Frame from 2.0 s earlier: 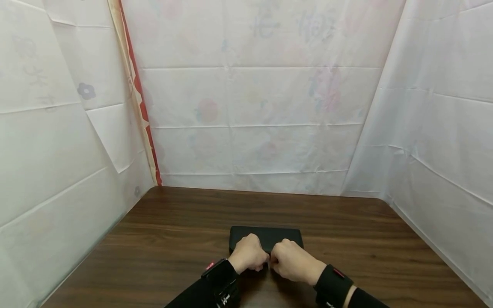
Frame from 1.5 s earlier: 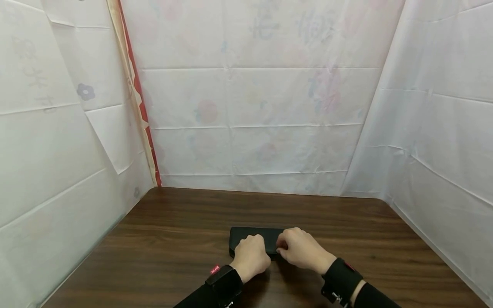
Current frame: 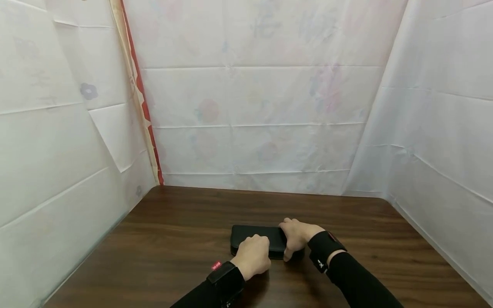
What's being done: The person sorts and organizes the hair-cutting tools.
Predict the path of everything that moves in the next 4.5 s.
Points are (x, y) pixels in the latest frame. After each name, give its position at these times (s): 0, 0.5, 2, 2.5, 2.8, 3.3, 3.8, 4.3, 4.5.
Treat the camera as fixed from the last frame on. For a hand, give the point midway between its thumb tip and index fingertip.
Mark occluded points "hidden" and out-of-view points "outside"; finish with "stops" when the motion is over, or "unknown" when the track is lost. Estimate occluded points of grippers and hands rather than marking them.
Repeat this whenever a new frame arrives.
left hand: (260, 258) (260, 263) (255, 266) (251, 265) (250, 266) stops

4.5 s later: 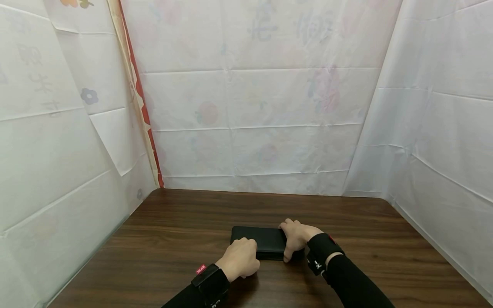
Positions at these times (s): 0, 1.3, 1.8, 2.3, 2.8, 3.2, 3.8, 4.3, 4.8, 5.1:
left hand: (247, 265) (245, 265) (241, 264) (240, 264) (237, 264) (235, 263) (233, 263) (232, 262) stops

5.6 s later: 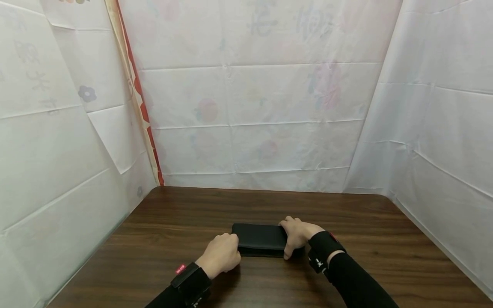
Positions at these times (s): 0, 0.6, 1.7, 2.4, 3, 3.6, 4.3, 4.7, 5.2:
left hand: (226, 258) (224, 257) (219, 255) (219, 254) (220, 253) (219, 250) (221, 246) stops

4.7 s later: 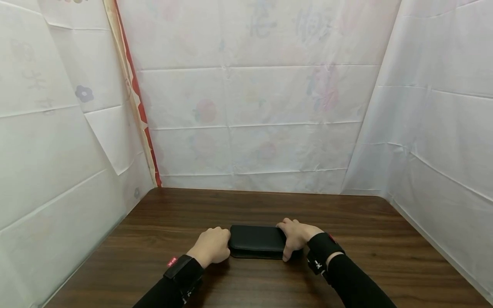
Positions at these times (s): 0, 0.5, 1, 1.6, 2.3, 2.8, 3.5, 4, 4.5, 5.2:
left hand: (218, 248) (217, 247) (218, 246) (218, 245) (219, 240) (218, 240) (219, 237) (219, 237) (220, 235) (220, 233)

